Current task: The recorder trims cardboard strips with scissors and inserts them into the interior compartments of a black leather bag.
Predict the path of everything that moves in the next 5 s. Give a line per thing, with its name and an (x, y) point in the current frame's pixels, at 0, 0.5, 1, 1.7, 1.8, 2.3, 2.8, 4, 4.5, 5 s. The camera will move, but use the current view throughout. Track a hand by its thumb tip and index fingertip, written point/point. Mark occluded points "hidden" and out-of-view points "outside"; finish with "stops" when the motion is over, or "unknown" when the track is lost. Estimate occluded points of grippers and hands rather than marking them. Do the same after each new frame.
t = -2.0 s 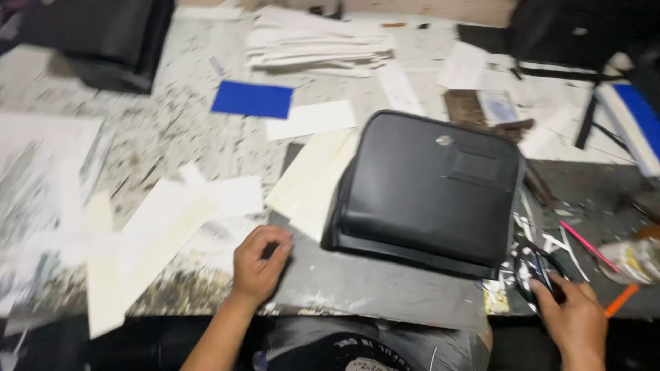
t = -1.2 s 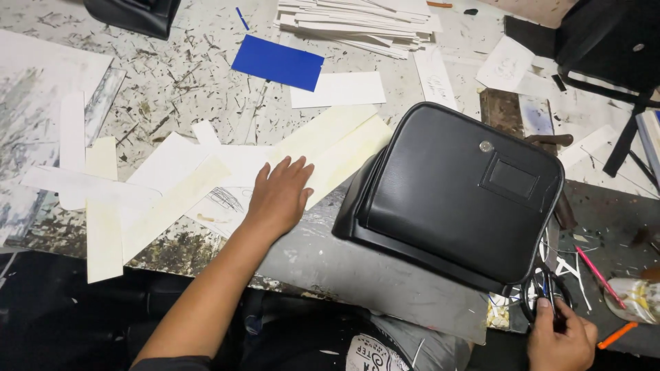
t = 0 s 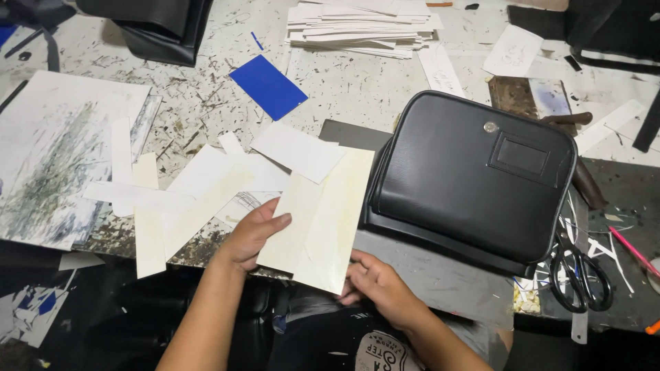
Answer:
wide cream cardboard strip: (336, 222) (342, 241) (419, 211) (399, 216) (401, 216) (402, 216) (415, 213) (400, 201) (403, 205) (408, 209)
medium cream cardboard strip: (295, 222) (288, 222) (272, 250) (283, 257) stops
white rectangular card: (297, 151) (291, 151) (301, 187) (305, 194) (305, 193) (297, 182) (242, 106) hidden hidden (92, 352)
left hand: (286, 222)/(294, 202) (276, 232)/(272, 196) (269, 256)/(274, 209) (311, 207)/(285, 154) (309, 202)/(284, 146) (274, 141)/(276, 145) (181, 127)/(180, 89) (240, 284)/(259, 284) (266, 295)/(275, 296) (38, 361)/(61, 329)
right hand: (351, 270)/(340, 255) (381, 281)/(375, 253) (437, 294)/(439, 265) (407, 288)/(410, 267) (408, 287)/(412, 268) (411, 288)/(412, 268) (413, 287)/(416, 264) (412, 279)/(415, 257) (417, 280)/(420, 258) (427, 283)/(429, 263)

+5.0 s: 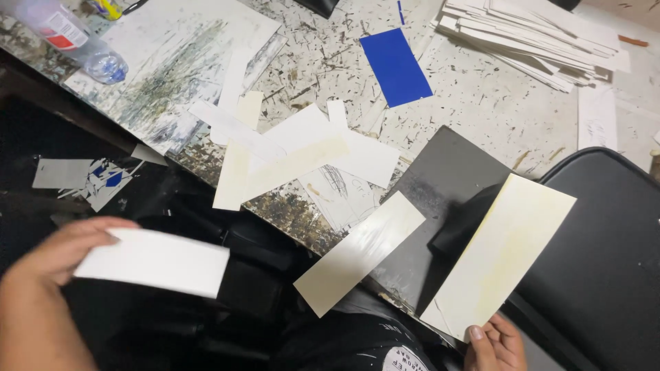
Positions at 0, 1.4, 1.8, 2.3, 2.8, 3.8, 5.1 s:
white rectangular card: (155, 262) outside stops
white round-ended strip: (231, 95) (229, 62) (225, 74) outside (268, 41) stops
white round-ended strip: (235, 130) (235, 121) (158, 25) outside (158, 38) stops
narrow cream cardboard strip: (294, 169) (294, 169) (294, 169) (294, 169) (292, 167) (305, 144) (297, 196)
left hand: (109, 246)/(132, 226) (228, 80)/(212, 92) (147, 21)/(135, 23) outside/(153, 12) (327, 146)/(313, 103) (326, 124)/(330, 116) (311, 168)/(327, 123)
right hand: (479, 335)/(488, 316) (479, 326)/(490, 309) (482, 323)/(493, 308) (477, 324)/(488, 307) (473, 334)/(485, 316) (469, 329)/(480, 308) (467, 328)/(477, 307)

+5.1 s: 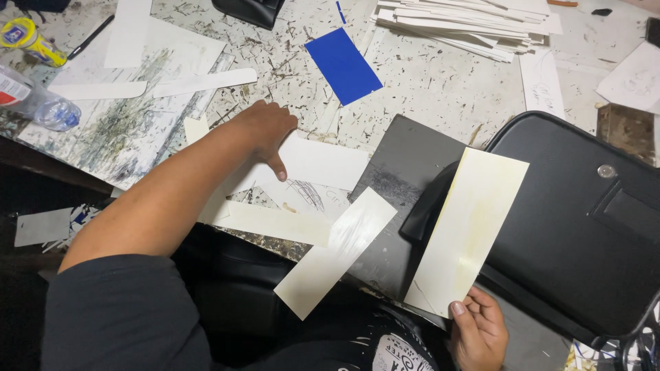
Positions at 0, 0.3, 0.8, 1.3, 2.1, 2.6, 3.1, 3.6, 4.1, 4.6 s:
wide cream cardboard strip: (467, 233) (473, 231) (476, 234) (479, 231) (485, 241) (475, 246) (469, 248) (465, 245) (459, 242) (459, 239)
white round-ended strip: (204, 82) (204, 82) (204, 82) (204, 82) (204, 82) (204, 82) (200, 51) (204, 52) (234, 55) (193, 41)
bunch of white paper pieces: (304, 167) (308, 161) (263, 82) (142, 45) (111, 53) (103, 44) stops
left hand: (278, 183)/(287, 135) (279, 175)/(284, 132) (247, 66)/(219, 50) (94, 39)/(88, 54) (168, 64)/(150, 62) (201, 87)/(201, 73) (238, 82)/(242, 58) (240, 81)/(236, 71) (227, 66)/(226, 62) (185, 70)/(166, 39)
right hand: (457, 310)/(464, 287) (461, 309)/(468, 287) (465, 311)/(472, 289) (468, 308)/(476, 287) (473, 313)/(481, 295) (464, 319)/(469, 300) (463, 318)/(472, 302) (460, 314)/(466, 295) (452, 314)/(462, 295) (453, 319)/(462, 299)

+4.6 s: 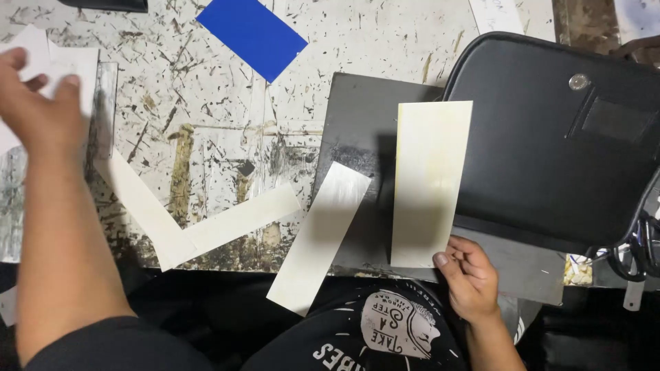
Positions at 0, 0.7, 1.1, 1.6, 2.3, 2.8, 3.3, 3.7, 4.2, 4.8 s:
black-handled scissors: (635, 253) (635, 253) (649, 220) outside outside outside outside outside outside outside
wide cream cardboard strip: (429, 183) (394, 240) (482, 176) (583, 169) outside outside (517, 180) (503, 143) (545, 163) (549, 177)
left hand: (66, 82)/(19, 51) (443, 315)/(465, 262) (528, 231)/(525, 167) (595, 288)/(600, 240) (616, 274)/(599, 247) (568, 323)/(548, 315) (555, 232)/(545, 216) (554, 204)/(547, 151) (631, 206)/(649, 142) (648, 227)/(658, 161)
right hand: (441, 262)/(444, 241) (494, 301)/(490, 272) (635, 243)/outside outside outside outside outside (613, 244)/(627, 243) (557, 281)/(571, 261) (591, 351)/(555, 271)

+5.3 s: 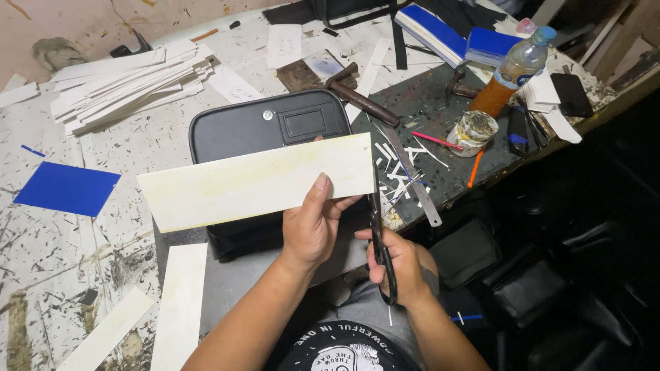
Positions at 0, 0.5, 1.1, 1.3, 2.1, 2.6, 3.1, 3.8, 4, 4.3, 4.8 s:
black-handled scissors: (379, 239) (380, 237) (381, 236) (382, 232) (441, 225) (384, 249) (362, 276) (363, 276) (363, 276) (365, 276) (369, 272)
wide cream cardboard strip: (259, 183) (258, 186) (261, 192) (266, 196) (314, 193) (289, 219) (262, 274) (262, 276) (261, 276) (262, 276) (267, 273)
left hand: (323, 180)/(320, 143) (324, 184)/(323, 144) (328, 190)/(328, 152) (334, 192)/(331, 153) (358, 239)/(364, 229) (277, 172)/(286, 161) (307, 244)/(311, 241) (307, 245)/(306, 244) (306, 245)/(307, 244) (309, 245)/(308, 245) (312, 244)/(310, 245)
right hand: (372, 275)/(360, 238) (370, 271)/(362, 240) (373, 273)/(360, 234) (371, 269)/(361, 238) (394, 250)/(399, 221) (387, 277)/(364, 259) (374, 312)/(346, 274) (372, 315)/(350, 279) (370, 315)/(348, 277) (375, 316)/(354, 279) (374, 314)/(361, 283)

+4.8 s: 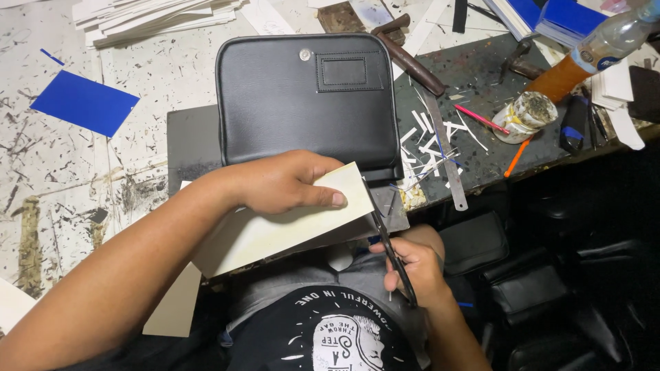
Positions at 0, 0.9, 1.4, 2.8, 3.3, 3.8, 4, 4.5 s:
black-handled scissors: (387, 242) (390, 244) (387, 241) (450, 166) stops
wide cream cardboard strip: (285, 225) (298, 233) (298, 232) (396, 205) (408, 229) (372, 236) (368, 241) (497, 244)
left hand: (338, 203)/(334, 204) (351, 216)/(348, 216) (349, 215)/(346, 215) (410, 160)/(407, 157) (373, 180)/(372, 158) (331, 159)/(329, 151) (327, 164)/(328, 142) (327, 214)/(328, 191)
right hand: (385, 285)/(374, 251) (384, 286)/(374, 248) (373, 273)/(378, 248) (400, 232)/(395, 237) (421, 261)/(414, 259) (406, 288)/(401, 296) (403, 292)/(358, 280) (512, 307)/(456, 262)

